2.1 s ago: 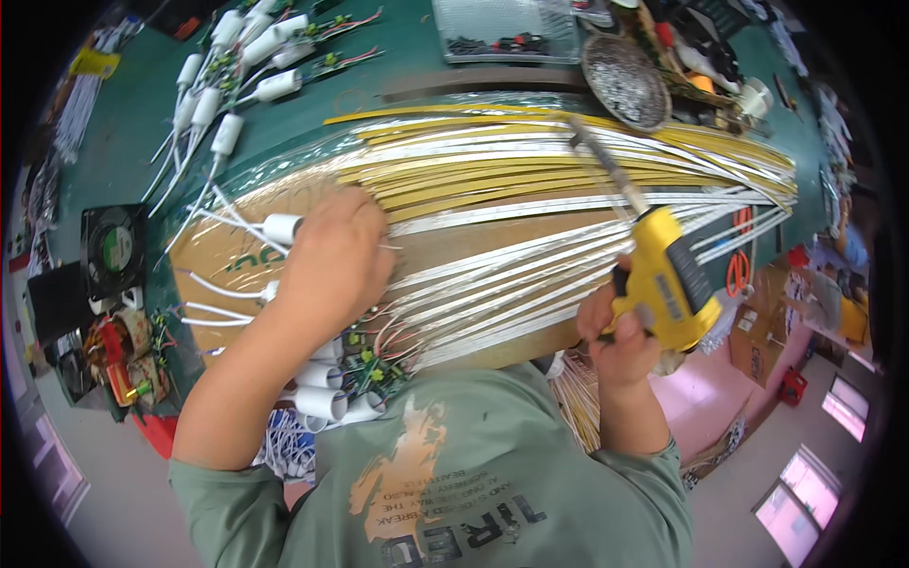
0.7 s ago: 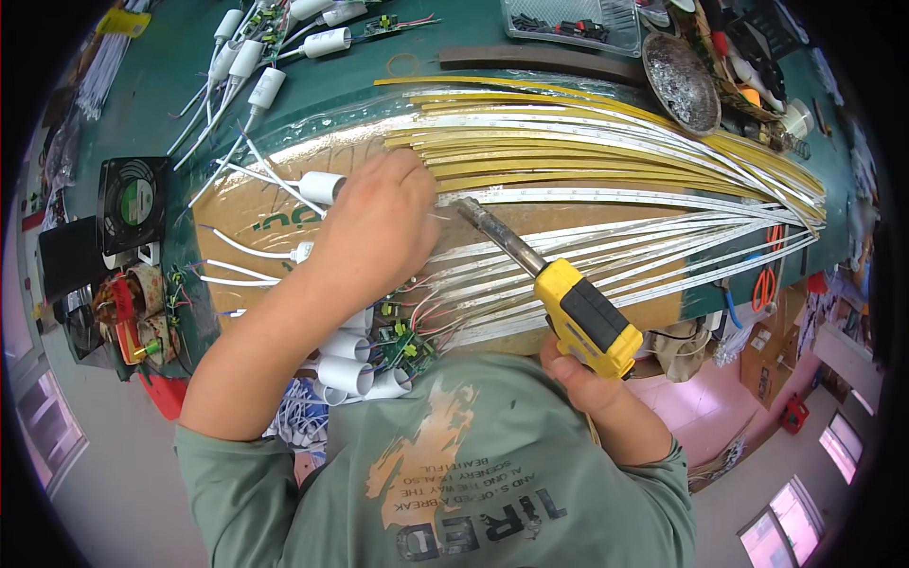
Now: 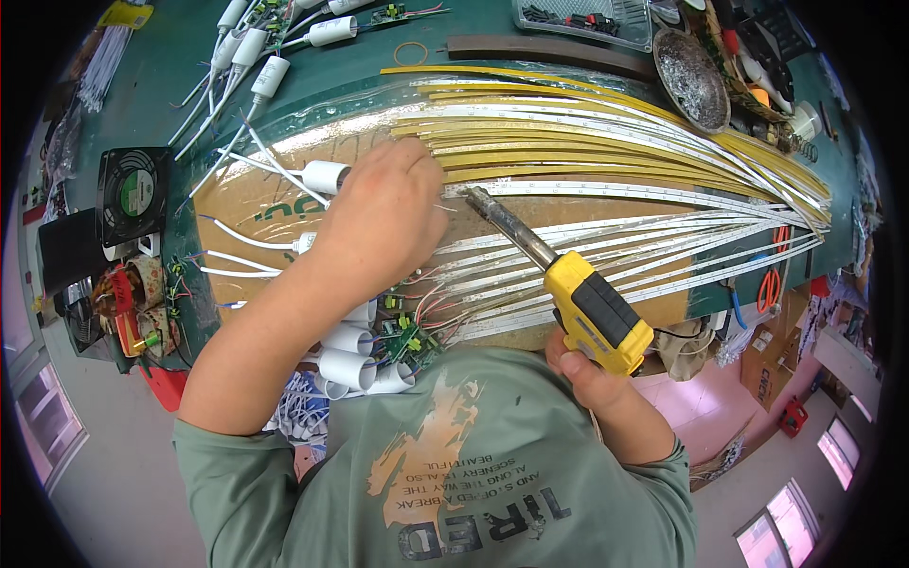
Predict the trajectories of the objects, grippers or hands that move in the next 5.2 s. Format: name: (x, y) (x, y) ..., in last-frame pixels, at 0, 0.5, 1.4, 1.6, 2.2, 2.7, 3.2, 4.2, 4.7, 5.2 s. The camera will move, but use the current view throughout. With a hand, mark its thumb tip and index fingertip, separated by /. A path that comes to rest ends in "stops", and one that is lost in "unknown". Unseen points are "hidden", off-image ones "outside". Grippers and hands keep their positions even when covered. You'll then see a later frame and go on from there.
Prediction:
yellow soldering gun: (587, 301) (587, 300) (586, 301) (586, 300) (587, 296) (590, 298) (588, 297) (622, 300) (633, 304) (633, 304)
right hand: (552, 362)/(557, 307) (552, 361)/(556, 309) (552, 361)/(557, 308) (551, 360)/(555, 324) (555, 354)/(560, 303) (554, 355)/(560, 300) (552, 356)/(557, 312) (573, 361)/(573, 307) (583, 367)/(582, 282) (582, 369)/(581, 282)

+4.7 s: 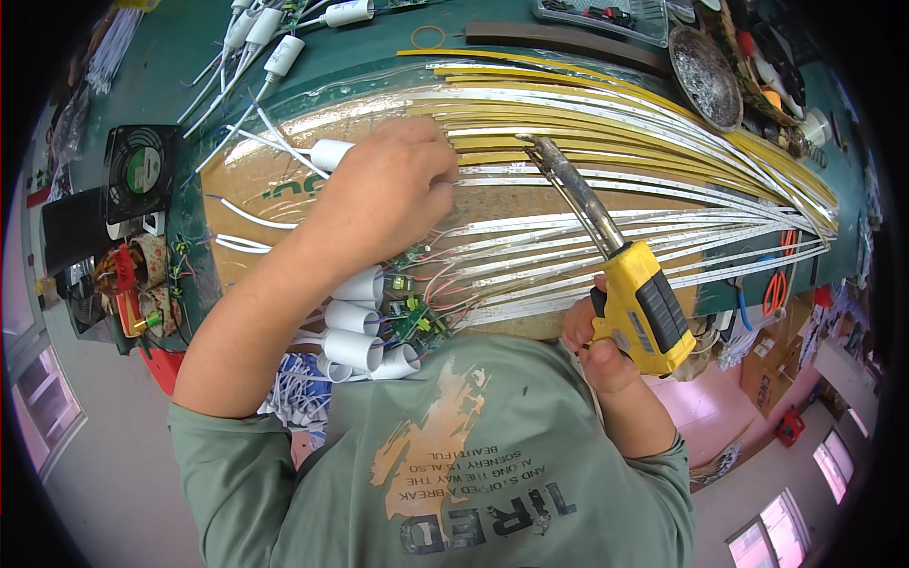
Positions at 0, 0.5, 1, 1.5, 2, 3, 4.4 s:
yellow soldering gun: (642, 295) (643, 295) (645, 296) (635, 294) (638, 290) (631, 290) (591, 280)
white socket with cable and driver board: (284, 55) (284, 55) (284, 55) (287, 56) (302, 128) (329, 137) (338, 135)
thin white LED strip: (589, 183) (599, 185) (561, 232) (572, 210) stops
left hand: (439, 183)/(434, 178) (442, 183)/(438, 171) (421, 224)/(411, 206) (295, 65)/(284, 45) (330, 145)/(339, 108) (427, 174)/(437, 167) (430, 182)/(443, 171)
right hand: (591, 357)/(591, 272) (590, 359)/(590, 272) (600, 348)/(596, 268) (590, 339)/(593, 276) (590, 335)/(591, 294) (587, 335)/(585, 329) (551, 336)/(558, 310)

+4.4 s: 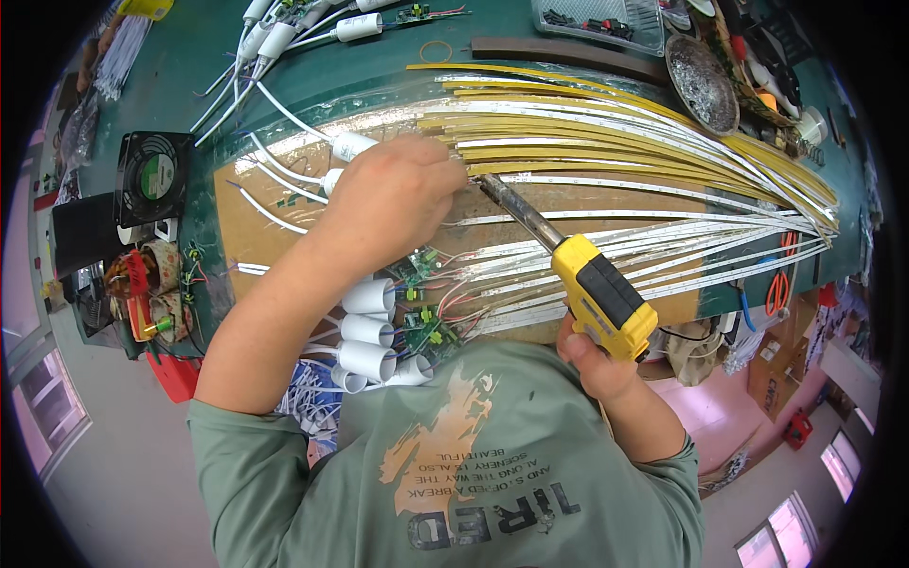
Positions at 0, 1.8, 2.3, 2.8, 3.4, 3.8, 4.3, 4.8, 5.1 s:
yellow soldering gun: (596, 285) (605, 281) (605, 281) (619, 285) (617, 284) (613, 283) stops
right hand: (559, 341)/(565, 315) (573, 340)/(575, 284) (570, 338)/(574, 284) (583, 343)/(586, 283) (582, 341)/(586, 282) (580, 340)/(584, 284) (575, 336)/(582, 290) (577, 334)/(583, 286) (572, 337)/(580, 299)

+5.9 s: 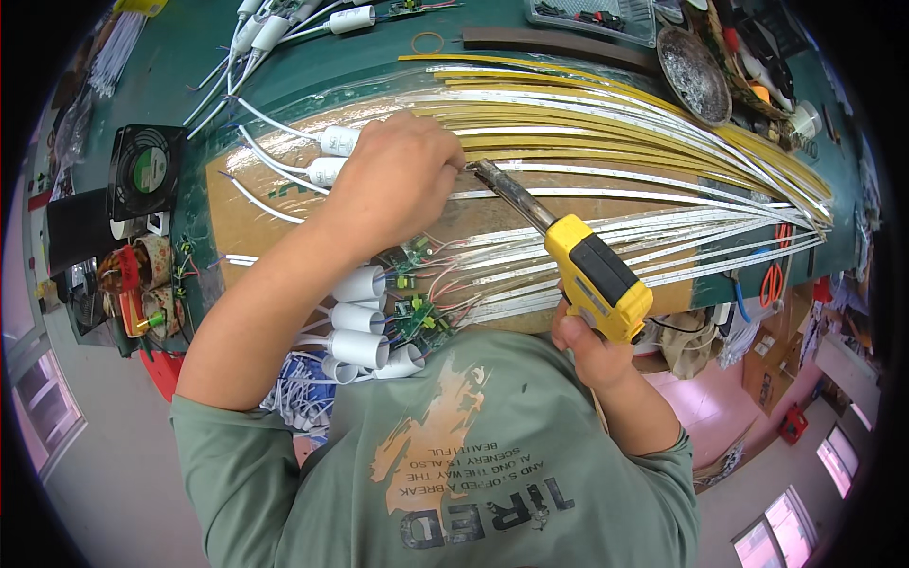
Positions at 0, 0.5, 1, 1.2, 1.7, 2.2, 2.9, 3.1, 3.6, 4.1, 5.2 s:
yellow soldering gun: (589, 267) (595, 271) (593, 270) (612, 272) (760, 187) (664, 279) (651, 282) (651, 280) (648, 279) (642, 276) (650, 274)
thin white LED strip: (587, 170) (588, 169) (588, 169) (593, 170) (595, 172) (589, 171) (585, 170) (584, 168) (569, 195) stops
left hand: (447, 166)/(446, 162) (447, 167)/(446, 164) (446, 165)/(448, 168) (450, 166)/(449, 164) (445, 170)/(443, 169) (447, 170)/(445, 167) (444, 170)/(443, 166) (444, 171)/(442, 166) (423, 185)/(409, 181) (460, 170)/(458, 161) (459, 170)/(445, 170)
right hand: (556, 326)/(560, 296) (556, 327)/(561, 297) (554, 328)/(559, 295) (574, 326)/(580, 272) (723, 219)/(732, 197) (626, 328)/(620, 254) (602, 339)/(604, 255) (603, 339)/(605, 256) (604, 324)/(599, 296) (594, 328)/(600, 254) (601, 323)/(605, 251)

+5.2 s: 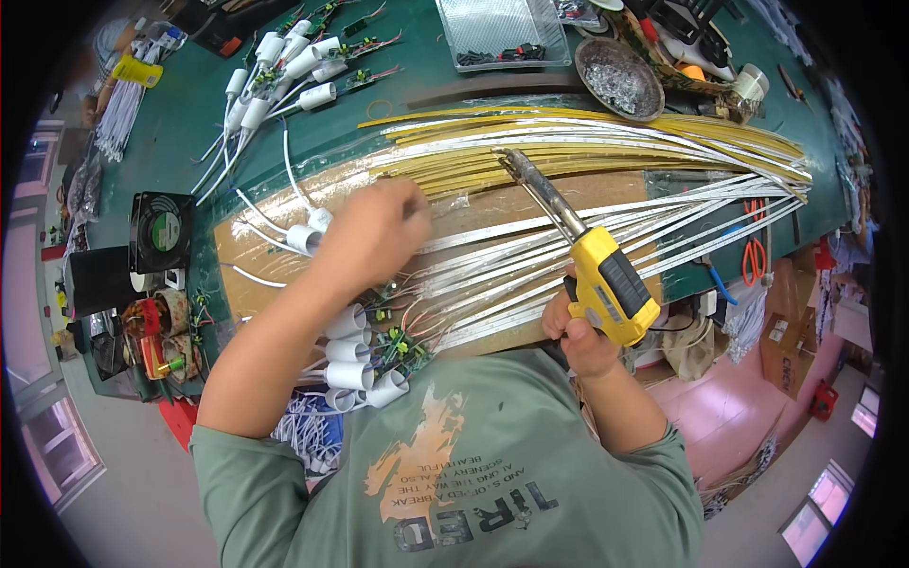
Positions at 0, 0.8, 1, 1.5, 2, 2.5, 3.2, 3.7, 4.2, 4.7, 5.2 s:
yellow soldering gun: (608, 275) (613, 271) (612, 270) (614, 271) (615, 274) (621, 276) (732, 323) (705, 365) (663, 189) (670, 178) (670, 178)
bundle of LED strips with white sockets: (523, 285) (523, 285) (523, 285) (523, 285) (523, 285) (527, 278) (585, 244) (588, 218) (619, 210) (622, 214) (628, 192)
white socket with cable and driver board: (320, 220) (320, 220) (320, 220) (320, 220) (320, 220) (320, 220) (320, 220) (352, 203) hidden hidden hidden
left hand: (419, 215)/(409, 217) (425, 205)/(406, 205) (419, 191)/(396, 192) (424, 229)/(416, 219) (416, 190)/(409, 207) (456, 243)/(433, 223) (479, 301)/(483, 266) (480, 270)/(478, 249) (514, 273)/(492, 253) (524, 294)/(506, 258) (510, 304)/(490, 269)
right hand: (565, 329)/(564, 264) (577, 320)/(573, 259) (578, 319)/(573, 258) (580, 321)/(574, 258) (577, 322)/(574, 260) (586, 326)/(578, 259) (689, 341)/(693, 283) (698, 385)/(673, 352) (657, 208)/(635, 203) (749, 232)/(703, 201) (842, 172)/(827, 152)

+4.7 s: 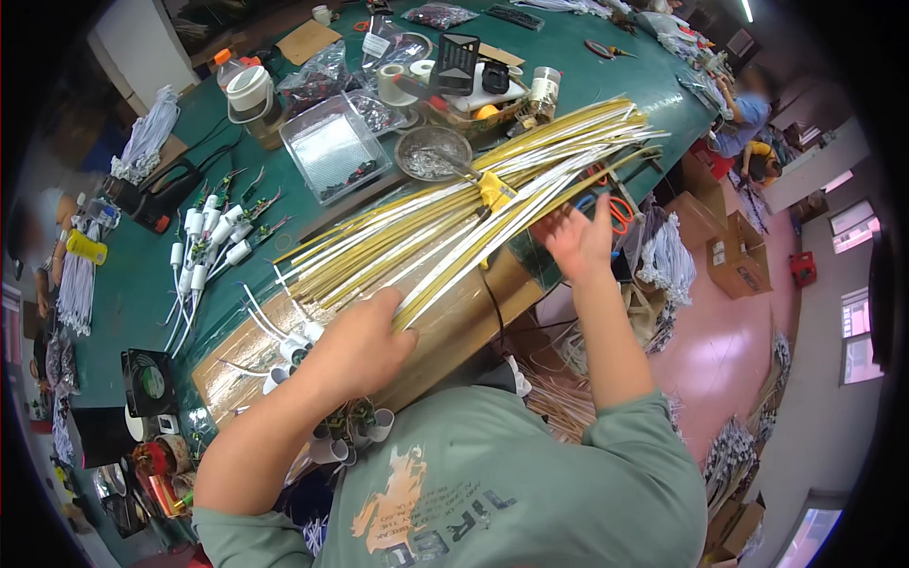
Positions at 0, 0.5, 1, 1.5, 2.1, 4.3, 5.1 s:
bundle of LED strips with white sockets: (469, 248) (465, 230) (288, 174) (680, 20) (774, 449) (658, 443) (606, 420)
left hand: (414, 332)/(396, 316) (400, 339)/(384, 325) (241, 364)/(225, 355) outside/(313, 303) unknown
right hand: (593, 197)/(547, 201) (635, 88)/(613, 86) unknown

